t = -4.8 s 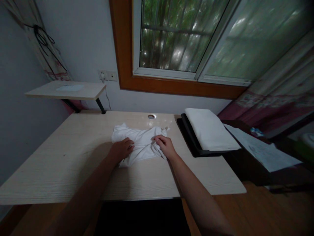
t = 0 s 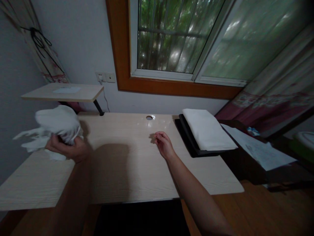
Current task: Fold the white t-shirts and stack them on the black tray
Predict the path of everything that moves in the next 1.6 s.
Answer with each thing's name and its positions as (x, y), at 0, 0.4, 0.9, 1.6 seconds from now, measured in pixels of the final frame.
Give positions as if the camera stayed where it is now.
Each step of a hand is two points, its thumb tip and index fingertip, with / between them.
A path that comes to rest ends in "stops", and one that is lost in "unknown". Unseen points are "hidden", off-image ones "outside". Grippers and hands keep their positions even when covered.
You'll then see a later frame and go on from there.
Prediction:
white t-shirt: (54, 127) (75, 142) (56, 149) (59, 148)
left hand: (78, 139)/(61, 131) (94, 136)/(92, 129) (82, 140)/(77, 133) (95, 137)/(95, 132)

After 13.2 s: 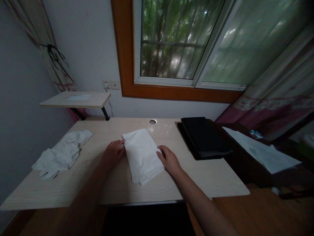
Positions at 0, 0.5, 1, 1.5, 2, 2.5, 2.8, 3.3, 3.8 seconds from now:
white t-shirt: (142, 155) (144, 158) (145, 159) (146, 159) (146, 158) (141, 150) (141, 150) (153, 146) (154, 147)
left hand: (123, 148)/(125, 142) (123, 150)/(126, 144) (122, 151)/(127, 144) (124, 150)/(127, 145) (130, 154)/(133, 152) (125, 150)/(129, 146) (125, 149)/(128, 144) (125, 149)/(129, 144) (126, 148)/(129, 147)
right hand: (159, 153)/(157, 149) (157, 161)/(152, 157) (157, 161)/(153, 157) (158, 160)/(154, 157) (145, 183)/(143, 168) (144, 167)/(137, 157) (147, 148)/(144, 149) (187, 148)/(191, 145) (161, 155)/(156, 151)

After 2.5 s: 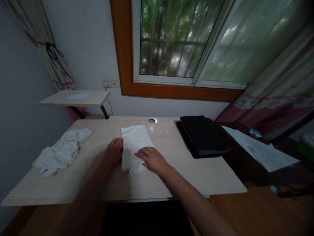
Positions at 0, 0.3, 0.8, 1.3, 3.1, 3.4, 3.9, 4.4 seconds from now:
white t-shirt: (137, 147) (136, 148) (149, 144) (149, 145) (134, 145) (134, 145) (133, 143) (135, 146)
left hand: (123, 148)/(127, 144) (123, 148)/(127, 142) (124, 147)/(127, 142) (124, 146)/(127, 145) (85, 146)/(83, 141) (118, 149)/(121, 148) (133, 158)/(135, 154) (129, 151)/(130, 154)
right hand: (141, 164)/(135, 155) (145, 146)/(142, 147) (184, 146)/(189, 143) (159, 153)/(154, 150) (159, 154)/(156, 150) (153, 162)/(151, 158) (158, 154)/(156, 152) (158, 156)/(154, 152)

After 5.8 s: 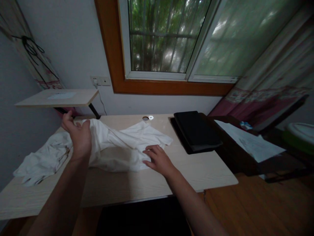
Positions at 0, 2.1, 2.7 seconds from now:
white t-shirt: (125, 146) (131, 148) (131, 148)
right hand: (145, 162)/(143, 153) (163, 150)/(161, 150) (163, 149)/(159, 146)

